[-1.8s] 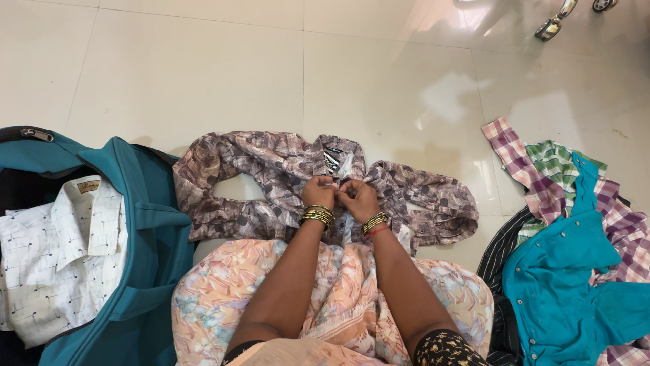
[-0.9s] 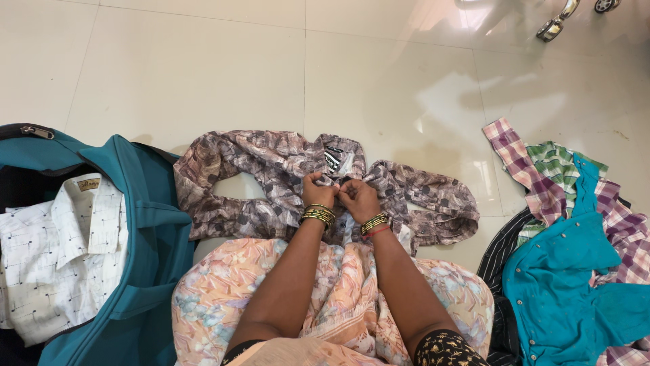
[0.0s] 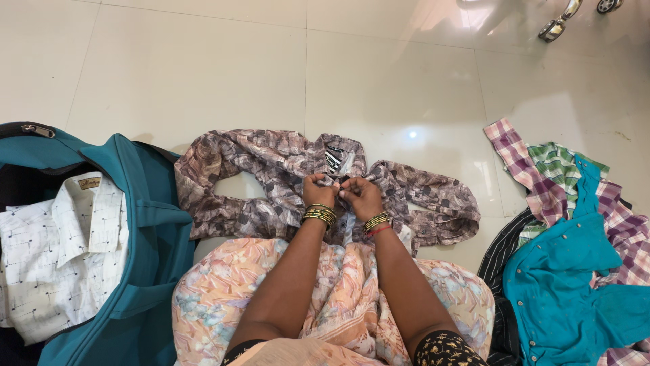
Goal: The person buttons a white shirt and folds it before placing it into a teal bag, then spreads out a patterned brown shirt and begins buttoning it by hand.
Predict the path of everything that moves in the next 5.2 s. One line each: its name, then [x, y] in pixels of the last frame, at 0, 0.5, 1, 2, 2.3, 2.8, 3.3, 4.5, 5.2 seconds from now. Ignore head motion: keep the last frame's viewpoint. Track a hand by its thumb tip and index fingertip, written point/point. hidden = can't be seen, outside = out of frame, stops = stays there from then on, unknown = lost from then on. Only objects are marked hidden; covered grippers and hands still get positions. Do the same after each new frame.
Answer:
brown patterned shirt: [340, 203] [347, 199] [333, 197] [330, 176] [331, 175] [334, 175] [336, 175] stops
left hand: [338, 185]/[321, 177] [345, 198]/[328, 184] [345, 232]/[344, 224] [328, 203]/[322, 186] [325, 199]/[324, 187] [322, 193]/[325, 187] [329, 192]/[327, 189] [344, 190]/[343, 189] [344, 190]/[343, 189]
right hand: [342, 193]/[343, 188] [359, 181]/[363, 173] [354, 206]/[365, 189] [341, 207]/[349, 191] [339, 211]/[347, 197] [337, 202]/[340, 190] [348, 192]/[346, 187] [352, 187]/[353, 188] [352, 190]/[351, 190]

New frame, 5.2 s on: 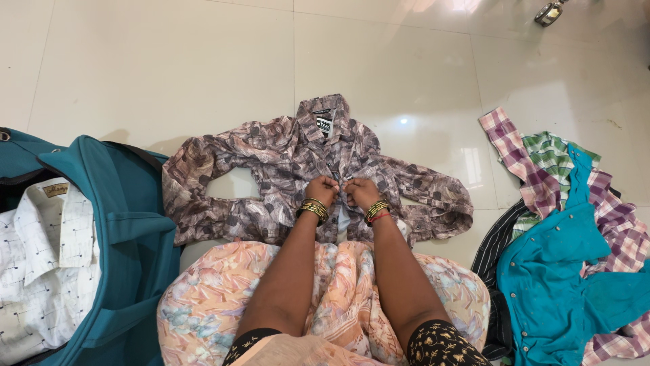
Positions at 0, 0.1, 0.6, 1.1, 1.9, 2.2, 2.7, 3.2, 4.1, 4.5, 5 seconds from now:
brown patterned shirt: [333, 171] [333, 171] [333, 171] [332, 171] [332, 172] [332, 171] [332, 171] [332, 172] [326, 188] [325, 186] [341, 201]
left hand: [337, 187]/[336, 185] [337, 187]/[336, 186] [334, 188]/[334, 186] [331, 186]/[334, 185] [333, 185]/[327, 183] [332, 186]/[325, 181] [332, 188]/[324, 180] [331, 187]/[323, 181] [337, 227]/[339, 219] [342, 224]/[340, 220] [335, 197]/[334, 184]

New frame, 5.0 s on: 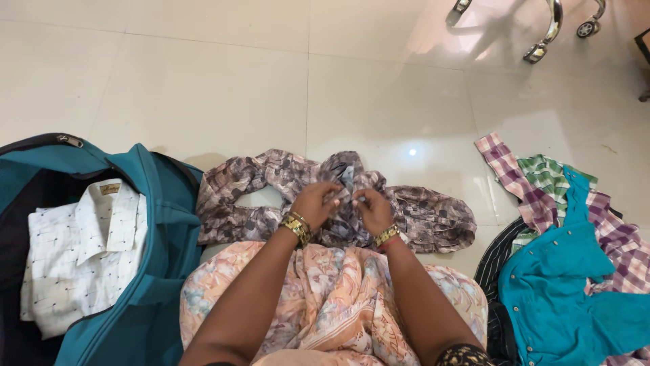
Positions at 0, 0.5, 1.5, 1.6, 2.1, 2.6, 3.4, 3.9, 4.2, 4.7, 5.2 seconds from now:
left hand: [336, 203]/[335, 192] [337, 204]/[330, 204] [336, 200]/[331, 198] [336, 200]/[330, 198] [337, 200]/[330, 199] [333, 203]/[333, 198] [334, 205]/[331, 198] [335, 211]/[332, 203] [337, 209]/[328, 200] [337, 206]/[333, 204] [344, 203]/[334, 208]

